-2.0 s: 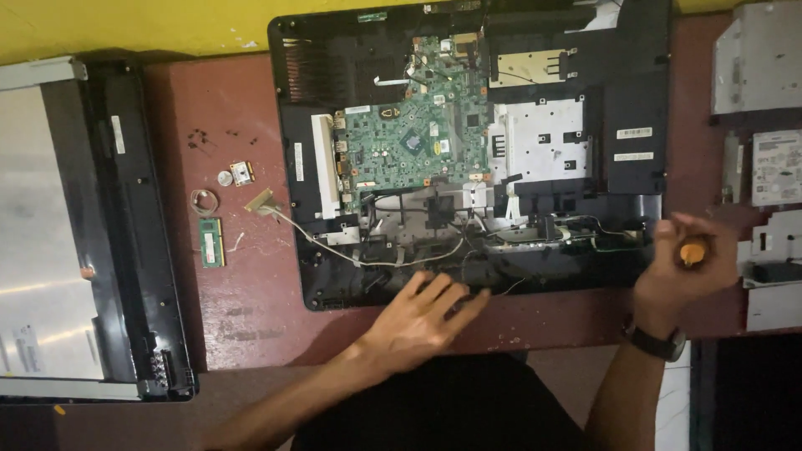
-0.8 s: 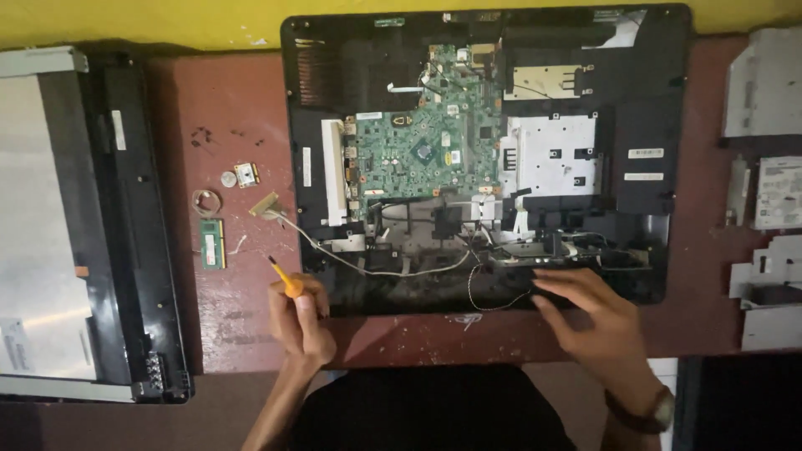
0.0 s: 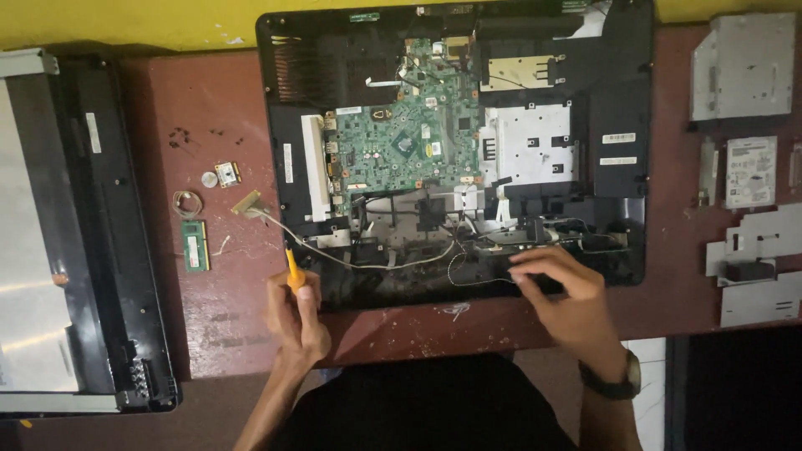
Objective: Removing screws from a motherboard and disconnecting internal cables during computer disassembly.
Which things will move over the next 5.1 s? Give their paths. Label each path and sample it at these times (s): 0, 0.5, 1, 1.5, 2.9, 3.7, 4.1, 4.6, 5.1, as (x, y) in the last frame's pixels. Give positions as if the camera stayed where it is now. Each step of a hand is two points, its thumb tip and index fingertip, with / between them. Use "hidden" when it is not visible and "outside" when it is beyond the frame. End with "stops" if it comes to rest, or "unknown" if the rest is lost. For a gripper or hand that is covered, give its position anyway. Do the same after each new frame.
orange screwdriver: (296, 276) (291, 273) (290, 274) (289, 275) (297, 274) (332, 317) (363, 287) (343, 297) (326, 298)
thin twisted wire: (460, 284) (520, 260) (513, 269) (504, 278) stops
left hand: (300, 284)/(317, 287) (299, 287)/(308, 287) (300, 288)/(307, 286) (299, 289)/(306, 287) (302, 285)/(312, 279) (342, 291)/(350, 290) (370, 295)/(353, 292) (362, 297)/(360, 282) (350, 301)/(340, 278)
right hand: (511, 275)/(507, 272) (592, 276)/(610, 255) (584, 271)/(596, 262) (570, 265)/(579, 257) (570, 251)/(579, 257) (566, 252)/(573, 252) (460, 298)/(462, 289) (384, 313)/(379, 293) (359, 299)/(355, 290)

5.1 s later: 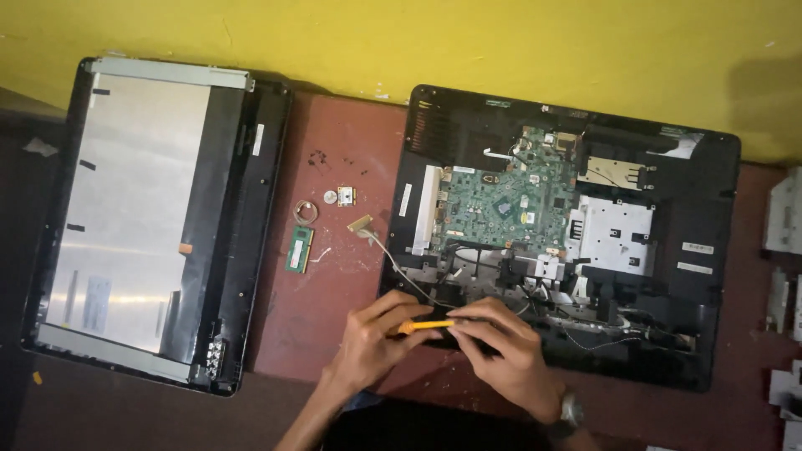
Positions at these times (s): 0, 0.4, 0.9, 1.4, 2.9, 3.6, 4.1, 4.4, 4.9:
orange screwdriver: (414, 326) (416, 313) (418, 313) (407, 302) (531, 377) (528, 367) (522, 350) (525, 352) (518, 352)
left hand: (435, 334)/(431, 311) (410, 312)/(426, 290) (426, 315)/(427, 302) (429, 317)/(403, 316) (523, 360)/(543, 339) (521, 348)/(536, 334) (497, 318)/(539, 316) (514, 324)/(534, 313) (511, 335)/(529, 312)
right hand: (448, 334)/(449, 324) (450, 324)/(449, 316) (456, 325)/(457, 319) (714, 352)/(723, 347) (584, 340)/(582, 340) (569, 333)/(561, 326) (561, 321)/(554, 313) (567, 319)/(554, 311) (555, 315)/(554, 308)

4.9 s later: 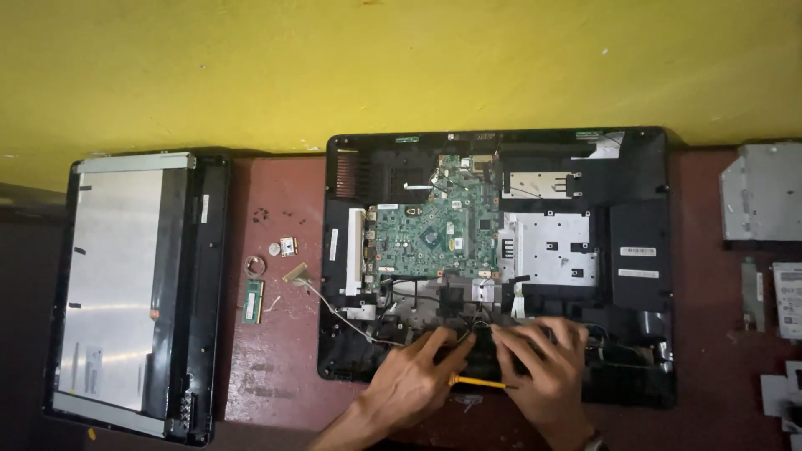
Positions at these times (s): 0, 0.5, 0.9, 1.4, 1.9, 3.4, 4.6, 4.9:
orange screwdriver: (464, 380) (467, 373) (467, 368) (464, 341) (475, 328) (449, 335) (462, 309) (463, 306)
left hand: (458, 362)/(471, 337) (462, 361)/(474, 332) (463, 347)/(471, 336) (456, 333)/(467, 322) (456, 327)/(479, 322) (458, 352)/(461, 332) (457, 335)/(456, 315) (464, 333)/(458, 308)
right hand: (497, 338)/(493, 330) (511, 351)/(496, 346) (502, 358)/(500, 347) (503, 356)/(495, 352) (498, 362)/(496, 360) (481, 361)/(475, 351) (485, 354)/(479, 344) (480, 356)/(479, 345)

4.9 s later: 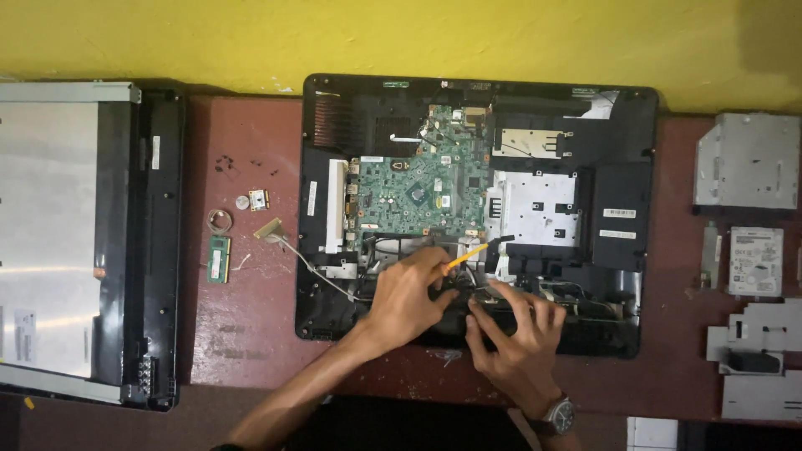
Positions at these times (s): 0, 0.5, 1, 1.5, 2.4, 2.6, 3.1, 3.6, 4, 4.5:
orange screwdriver: (452, 264) (459, 278) (467, 278) (467, 276) (465, 275) (464, 272) (464, 273) (395, 283) (404, 294) (342, 284)
left hand: (452, 291)/(448, 267) (443, 289)/(461, 275) (446, 284)/(471, 266) (444, 284)/(466, 264) (446, 285)/(468, 262) (442, 286)/(467, 258) (442, 284)/(465, 254) (402, 297)/(407, 267) (393, 300)/(411, 279) (323, 295)/(354, 263)

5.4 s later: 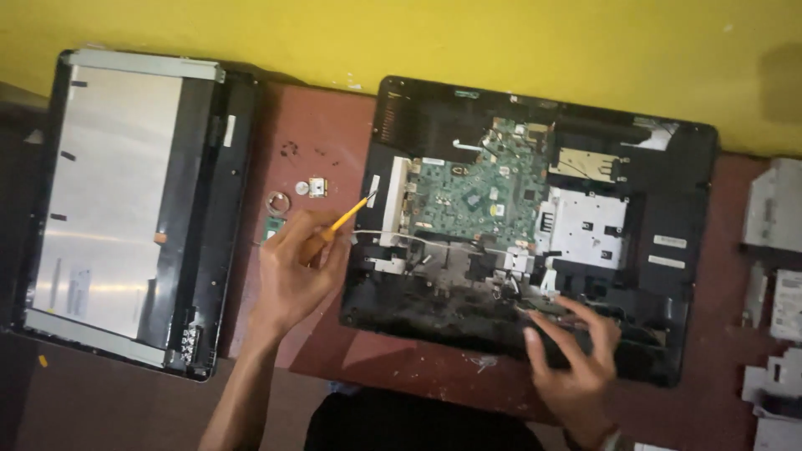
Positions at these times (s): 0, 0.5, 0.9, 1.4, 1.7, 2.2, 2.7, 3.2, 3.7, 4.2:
orange screwdriver: (332, 229) (336, 294) (299, 296) (394, 225) (377, 202) (391, 181) (390, 182) (393, 184) stops
grey display cable with flat connector: (407, 237) (367, 314) (353, 308) (363, 334) stops
black cable with white plug: (439, 243) (439, 243) (421, 255) (421, 244) (423, 242) (421, 241) (425, 241) stops
left hand: (345, 230)/(343, 225) (336, 306)/(345, 301) (320, 308)/(319, 298) (397, 237)/(399, 222) (382, 226)/(381, 188) (380, 194)/(385, 185) (411, 235)/(415, 228) (411, 227)/(412, 227) stops
right hand: (531, 326)/(532, 314) (485, 297)/(483, 283) (424, 262)/(423, 243) (433, 253)/(428, 247) (435, 252)/(430, 246) (429, 250)/(428, 243) (430, 247)/(431, 244) (437, 231)/(439, 227) (431, 231)/(442, 237) (431, 228)/(442, 236)

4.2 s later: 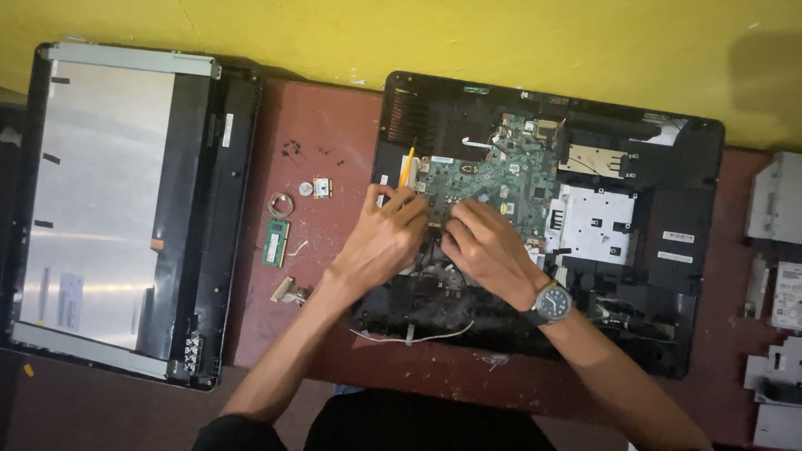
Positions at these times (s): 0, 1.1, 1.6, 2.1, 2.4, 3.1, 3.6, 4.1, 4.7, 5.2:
grey display cable with flat connector: (366, 336) (366, 336) (366, 336) (366, 336) (366, 336) (366, 336) (366, 336) (341, 314) (368, 332) (332, 314)
left hand: (421, 221)/(420, 226) (433, 277)/(425, 275) (428, 261)/(436, 263) (437, 334)/(429, 327) (443, 337)/(430, 337) (414, 339)/(411, 332) (433, 350)/(425, 341) (371, 344)/(406, 333) (433, 347)/(419, 352) (339, 324)/(343, 320)
right hand: (442, 227)/(453, 234) (526, 312)/(522, 303) (553, 312)/(553, 309) (524, 307)/(523, 303) (529, 306)/(526, 299) (536, 307)/(532, 299) (534, 330)/(530, 323) (523, 337)/(520, 332) (484, 339)/(479, 329) (454, 356)/(443, 340)

